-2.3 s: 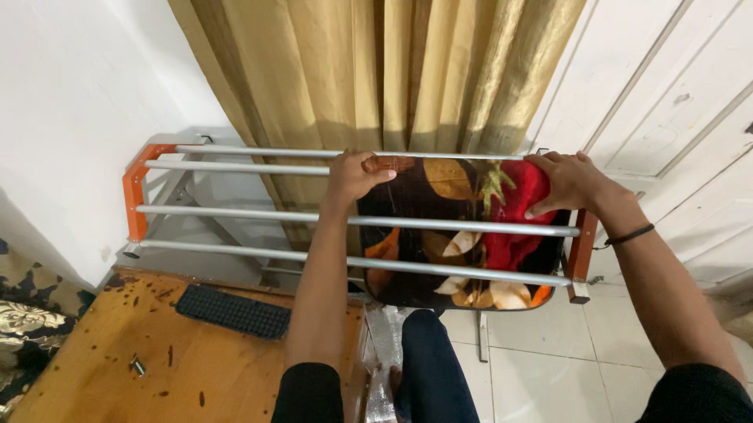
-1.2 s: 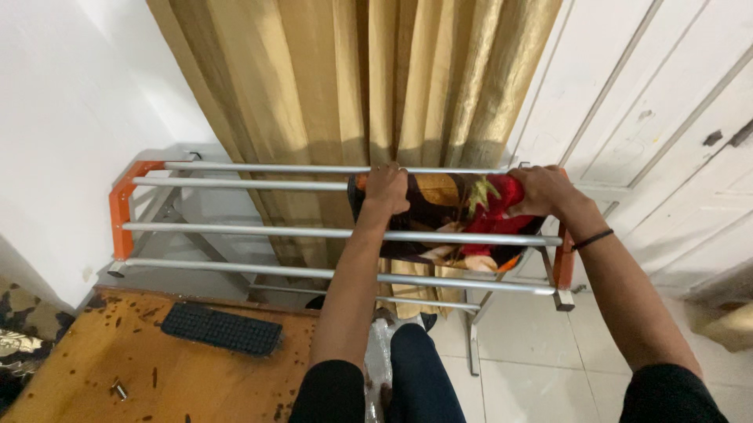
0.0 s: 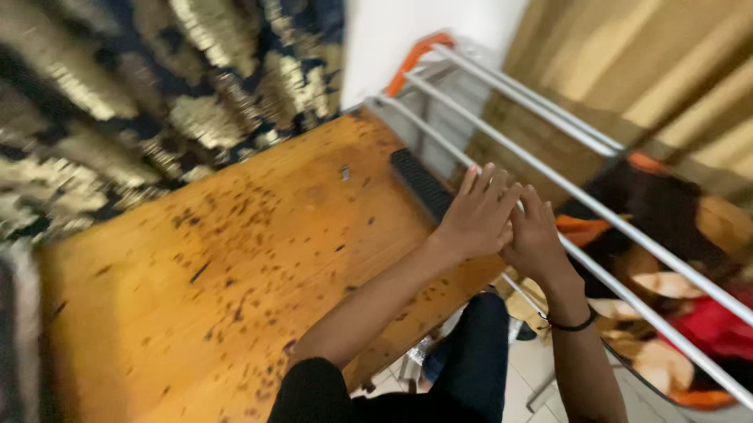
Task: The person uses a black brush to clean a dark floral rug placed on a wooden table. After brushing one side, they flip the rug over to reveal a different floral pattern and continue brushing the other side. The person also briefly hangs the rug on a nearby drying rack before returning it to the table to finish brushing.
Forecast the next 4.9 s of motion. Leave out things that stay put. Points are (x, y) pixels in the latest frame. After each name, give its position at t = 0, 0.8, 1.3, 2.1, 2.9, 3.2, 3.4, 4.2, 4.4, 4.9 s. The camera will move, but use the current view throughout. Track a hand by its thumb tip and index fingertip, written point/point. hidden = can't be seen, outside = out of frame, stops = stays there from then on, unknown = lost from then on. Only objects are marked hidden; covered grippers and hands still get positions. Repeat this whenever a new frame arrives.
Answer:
black and grey rug with pink flowers: hidden (263, 152) (267, 233) (257, 249) (60, 355) (9, 419) (83, 407) (173, 376) (173, 373) (164, 389)
black scrub brush: (424, 188) (424, 188) (424, 188) (424, 188) (424, 188) (424, 188) (424, 188) (424, 188) (424, 188) (306, 242)
left hand: (503, 224)/(519, 186) (341, 213)/(332, 186) (260, 320)/(215, 323) (155, 334)/(118, 368) outside outside outside (119, 408)/outside (134, 392)/outside (134, 397)/outside
right hand: (496, 236)/(505, 190) (403, 229)/(409, 196) (398, 171)/(406, 169) (410, 166)/(418, 148) (326, 182)/(305, 159) (339, 225)/(307, 193) (346, 230)/(317, 210) (277, 299)/(271, 264) (271, 311)/(263, 271) (326, 221)/(335, 188)

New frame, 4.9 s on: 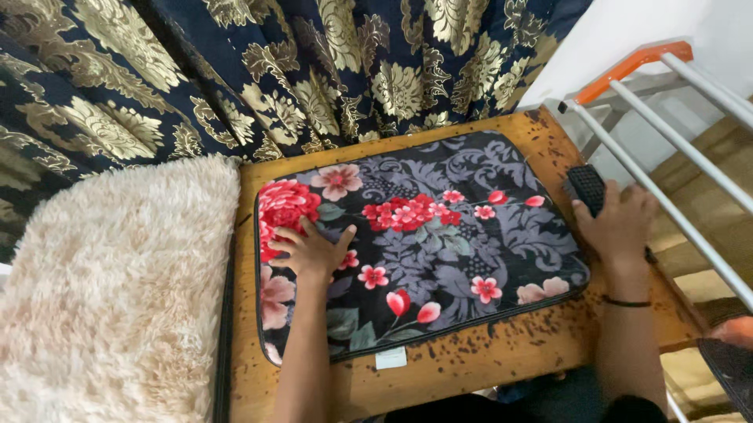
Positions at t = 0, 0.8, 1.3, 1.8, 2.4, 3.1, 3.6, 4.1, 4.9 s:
black scrub brush: (602, 211) (397, 200) (275, 215) (322, 201) (454, 173) (500, 168) (295, 248) (330, 242) (537, 195)
left hand: (355, 233)/(298, 218) (289, 225)/(284, 218) (272, 231)/(269, 219) (275, 228)/(271, 218) (271, 232)/(271, 221) (303, 235)/(290, 219) (292, 247)/(291, 229) (287, 243)/(282, 233) (286, 239)/(284, 230)
right hand: (573, 206)/(608, 181) (408, 213)/(408, 176) (270, 214)/(284, 194) (321, 204)/(333, 184) (452, 174)/(463, 157) (498, 173)/(514, 154) (294, 249)/(301, 220) (328, 255)/(339, 224) (535, 196)/(549, 178)

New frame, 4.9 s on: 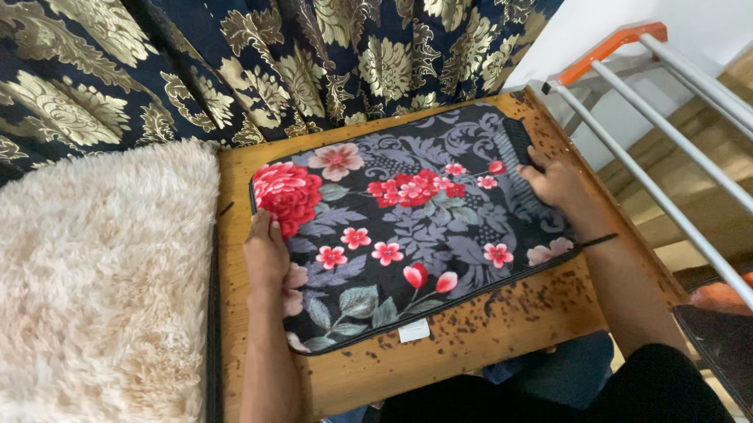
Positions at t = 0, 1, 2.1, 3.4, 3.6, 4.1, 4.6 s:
black scrub brush: (521, 168) (290, 267) (507, 196) (305, 283) (330, 274) (420, 242) (539, 217)
left hand: (273, 221)/(270, 212) (260, 241)/(261, 215) (270, 233)/(274, 219) (266, 230)/(268, 220) (270, 228)/(268, 220) stops
right hand: (519, 170)/(531, 152) (285, 282)/(306, 243) (515, 193)/(521, 178) (301, 298)/(318, 253) (330, 290)/(343, 249) (425, 252)/(429, 221) (545, 222)/(554, 198)

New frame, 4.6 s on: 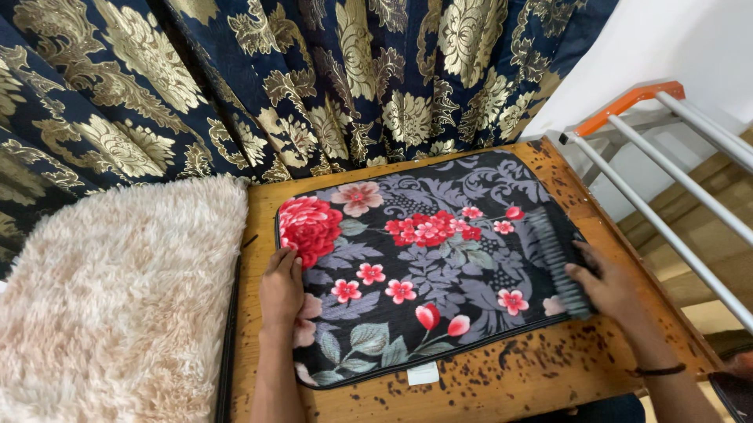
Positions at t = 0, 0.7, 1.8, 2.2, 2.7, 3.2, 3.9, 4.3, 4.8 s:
black scrub brush: (560, 261) (374, 310) (482, 299) (576, 277) (487, 248) (300, 331) (415, 296) (516, 272) (578, 243)
left hand: (297, 257)/(295, 250) (297, 256)/(295, 248) (298, 259)/(295, 249) (300, 258)/(297, 248) (299, 259)/(296, 249) (271, 263)/(285, 250) (293, 264)/(295, 254) (312, 265)/(296, 249) (312, 266)/(289, 249)
right hand: (567, 267)/(575, 242) (379, 326)/(392, 285) (490, 314)/(494, 281) (584, 287)/(594, 260) (490, 262)/(502, 238) (292, 353)/(318, 305) (416, 311)/(426, 279) (523, 286)/(528, 260) (572, 246)/(594, 223)

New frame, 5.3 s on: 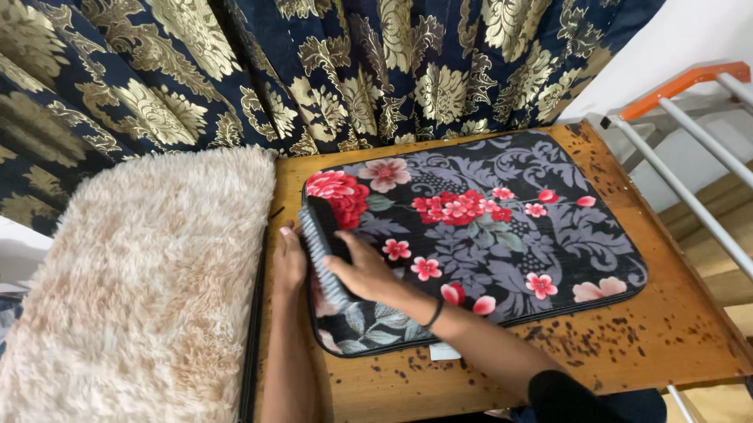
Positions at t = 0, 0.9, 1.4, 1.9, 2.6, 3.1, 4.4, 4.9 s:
black scrub brush: (329, 253) (458, 218) (592, 206) (484, 188) (328, 225) (401, 207) (322, 212) (366, 200)
left hand: (283, 224)/(291, 219) (355, 250)/(311, 220) (354, 261)/(309, 221) (441, 295)/(423, 246) (436, 315)/(425, 268) (435, 315)/(421, 266) (453, 315)/(439, 268) (458, 314)/(438, 268)
right hand: (325, 260)/(339, 231) (463, 224)/(470, 204) (594, 206)/(606, 188) (485, 202)/(490, 180) (327, 236)/(338, 208) (399, 211)/(408, 192) (323, 232)/(329, 202) (364, 210)/(371, 186)

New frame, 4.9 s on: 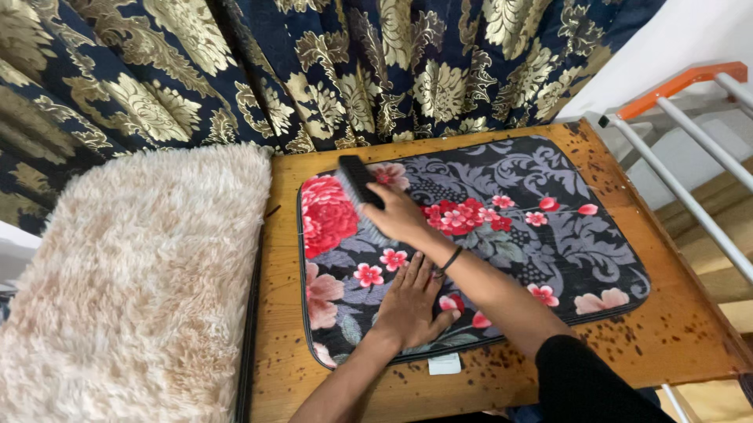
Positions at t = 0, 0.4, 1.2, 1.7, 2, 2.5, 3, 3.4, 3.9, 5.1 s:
black scrub brush: (365, 197) (428, 181) (574, 158) (366, 196) (319, 218) (409, 196) (542, 188) (567, 180) (333, 260) (503, 217)
left hand: (458, 314)/(439, 266) (457, 312)/(442, 265) (457, 311)/(440, 264) (458, 314)/(456, 283) (455, 312)/(454, 271) (457, 313)/(459, 283) (457, 313)/(459, 284) (450, 307)/(454, 283) (289, 240)/(287, 240) (302, 249)/(295, 238)
right hand: (362, 208)/(370, 183) (428, 184)/(435, 166) (564, 155)/(582, 144) (363, 212)/(369, 180) (319, 237)/(324, 208) (410, 202)/(414, 182) (542, 189)/(552, 170) (560, 190)/(580, 169) (333, 270)/(349, 233) (499, 229)/(508, 202)

